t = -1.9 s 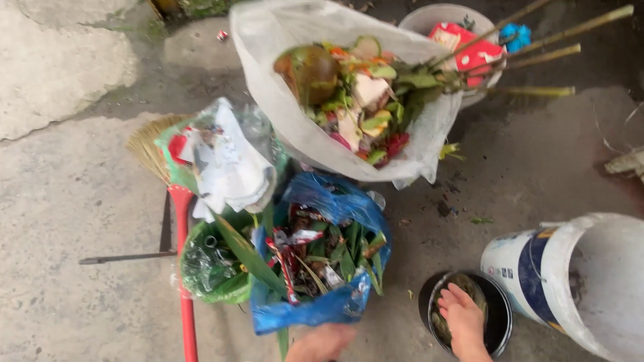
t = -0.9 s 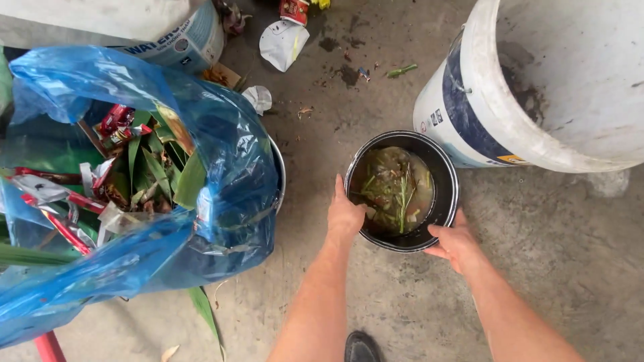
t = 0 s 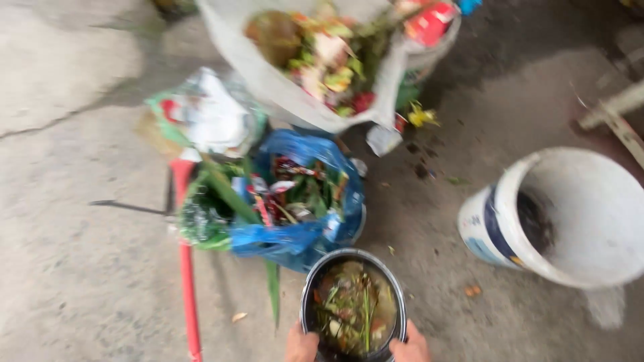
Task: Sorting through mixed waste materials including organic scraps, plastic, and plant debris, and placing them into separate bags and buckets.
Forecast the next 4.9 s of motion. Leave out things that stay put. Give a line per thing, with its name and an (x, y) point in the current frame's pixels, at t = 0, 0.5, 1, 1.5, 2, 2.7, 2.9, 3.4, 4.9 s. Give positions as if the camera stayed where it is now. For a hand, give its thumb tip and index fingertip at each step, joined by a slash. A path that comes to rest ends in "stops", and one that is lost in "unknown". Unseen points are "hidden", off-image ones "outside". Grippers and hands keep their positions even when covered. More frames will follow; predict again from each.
black cooking pot: (353, 307) (209, 320) (170, 278) (179, 262) (194, 251) (191, 239) (190, 239) (174, 212) (217, 281)
left hand: (311, 337)/(314, 323) outside/(186, 358) (132, 291)/(137, 263) (163, 237)/(165, 236) (160, 232)/(173, 231) (178, 188)/(175, 204) (175, 185)/(173, 201) (135, 213)/(133, 215) (158, 301)/(169, 297)
right hand: (396, 341)/(392, 329) (257, 335)/(253, 326) (192, 285)/(202, 284) (201, 235)/(205, 260) (184, 207)/(190, 216) (205, 184)/(206, 192) (201, 185)/(202, 192) (170, 199)/(174, 216) (227, 261)/(230, 262)

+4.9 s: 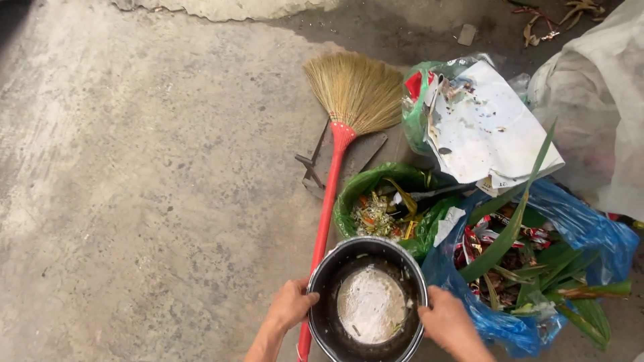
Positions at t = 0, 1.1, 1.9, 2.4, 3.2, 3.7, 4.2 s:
black cooking pot: (368, 300) (371, 324) (395, 299) stops
green glass bottle: (415, 198) (415, 198) (432, 194) (407, 200) (494, 210) (637, 78) (488, 107)
left hand: (314, 297)/(323, 295) (354, 270)/(351, 279) (428, 192)/(422, 182) (419, 207)/(414, 199) (486, 214)/(487, 218) outside/(606, 105) (533, 148)/(500, 149)
right hand: (422, 307)/(417, 304) (377, 301)/(385, 314) (453, 189)/(449, 177) (429, 211)/(439, 202) (546, 228)/(550, 237) outside (518, 168)/(524, 149)

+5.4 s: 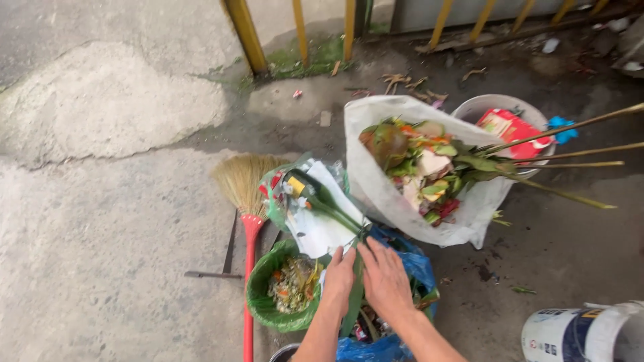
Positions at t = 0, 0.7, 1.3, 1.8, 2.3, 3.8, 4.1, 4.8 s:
white bucket with green label: (503, 136) (503, 136) (503, 136) (503, 136) (509, 135) (503, 282) (502, 307) (511, 303)
red raisins box: (514, 134) (514, 134) (514, 134) (514, 134) (514, 134) (514, 134) (514, 134) (504, 313)
bunch of clear plastic wrappers: hidden hidden hidden (510, 152) (510, 152) (510, 152) (510, 152) (466, 291)
left hand: (352, 249)/(341, 247) (442, 285)/(420, 280) (577, 243)/(541, 241) (580, 192)/(538, 194) (521, 165)/(484, 171) (480, 327)/(456, 308) (459, 339)/(433, 320) (495, 317)/(455, 310)
right hand: (367, 270)/(360, 245) (473, 310)/(474, 284) (618, 258)/(612, 239) (603, 203)/(604, 196) (546, 166)/(555, 178) (505, 340)/(502, 340) (490, 361)/outside (533, 333)/(557, 330)

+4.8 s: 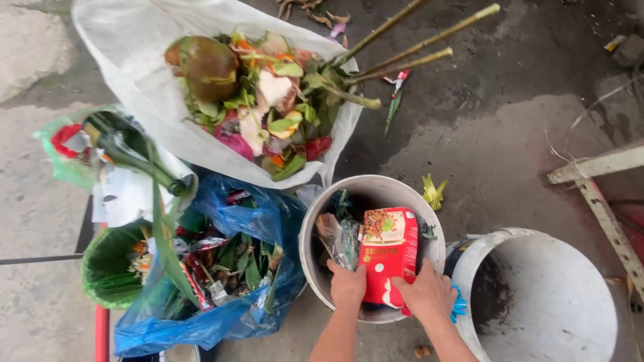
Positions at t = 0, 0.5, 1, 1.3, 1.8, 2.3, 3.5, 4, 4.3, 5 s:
red raisins box: (387, 256) (411, 254) (395, 249) (329, 263) (202, 294) (154, 228) (209, 236) (225, 244) stops
bunch of clear plastic wrappers: (340, 239) (346, 253) (307, 271) (235, 273) (93, 305) (85, 273) (179, 238) (190, 271) stops
bunch of wilted blue flowers: (453, 300) (453, 300) (453, 300) (453, 300) (453, 300) (453, 300) (453, 300) (453, 300) (453, 300) (375, 252)
left hand: (361, 265)/(327, 262) (342, 275)/(342, 260) (299, 300)/(302, 285) (230, 307)/(231, 293) (86, 330)/(99, 317) (72, 307)/(83, 292) (191, 260)/(178, 237) (304, 244)/(297, 223) (341, 218)/(319, 219) (367, 215)/(332, 198)
right hand: (393, 278)/(421, 271) (433, 263)/(443, 274) (419, 267)/(438, 281) (347, 278)/(364, 275) (186, 298)/(228, 291) (106, 216)/(154, 213) (198, 254)/(212, 232) (350, 241)/(364, 232) (384, 246)/(404, 225) (371, 255)/(401, 220)

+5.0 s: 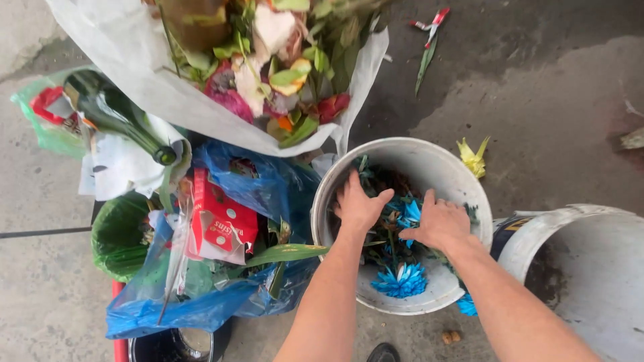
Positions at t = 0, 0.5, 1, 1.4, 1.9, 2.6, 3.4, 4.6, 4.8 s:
bunch of wilted blue flowers: (402, 236) (402, 239) (398, 247) (407, 249) (425, 235) (440, 173) outside outside outside
left hand: (392, 187)/(349, 168) (379, 192)/(366, 182) (377, 226)/(370, 215) (394, 265)/(398, 235) (462, 310)/(448, 272) (505, 253)/(498, 239) (239, 112)/(210, 20) outside (168, 17)/(194, 22)
right hand: (396, 235)/(433, 193) (387, 245)/(415, 234) (380, 249)/(391, 252) (398, 220)/(402, 231) (435, 262)/(438, 263) (475, 222)/(521, 210) (263, 25)/(272, 65) outside outside

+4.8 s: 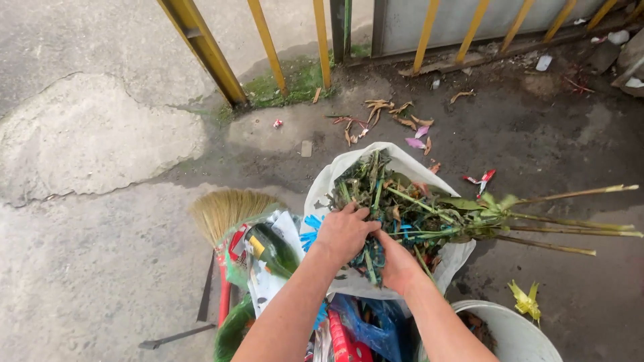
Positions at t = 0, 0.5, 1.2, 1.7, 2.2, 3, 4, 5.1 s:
white bucket with green label: (498, 335) (498, 335) (498, 335) (498, 335) (498, 335) (498, 335) outside outside
bunch of wilted blue flowers: (382, 216) (380, 220) (371, 225) (363, 219) (355, 215) stops
white plastic bag of organic scraps: (390, 221) (395, 219) (391, 224) (393, 215) (393, 209) (390, 208) (399, 221) (396, 221)
left hand: (361, 230)/(374, 231) (347, 233)/(370, 223) (366, 244)/(365, 227) (361, 233)/(358, 222) (454, 251)/(427, 242) (416, 282)/(409, 285) (429, 304)/(433, 300) (449, 314)/(462, 296)
right hand: (363, 214)/(369, 226) (459, 275)/(464, 272) (449, 270)/(455, 283) (515, 226)/(505, 223) (497, 215)/(490, 216) (522, 244)/(520, 238) outside outside

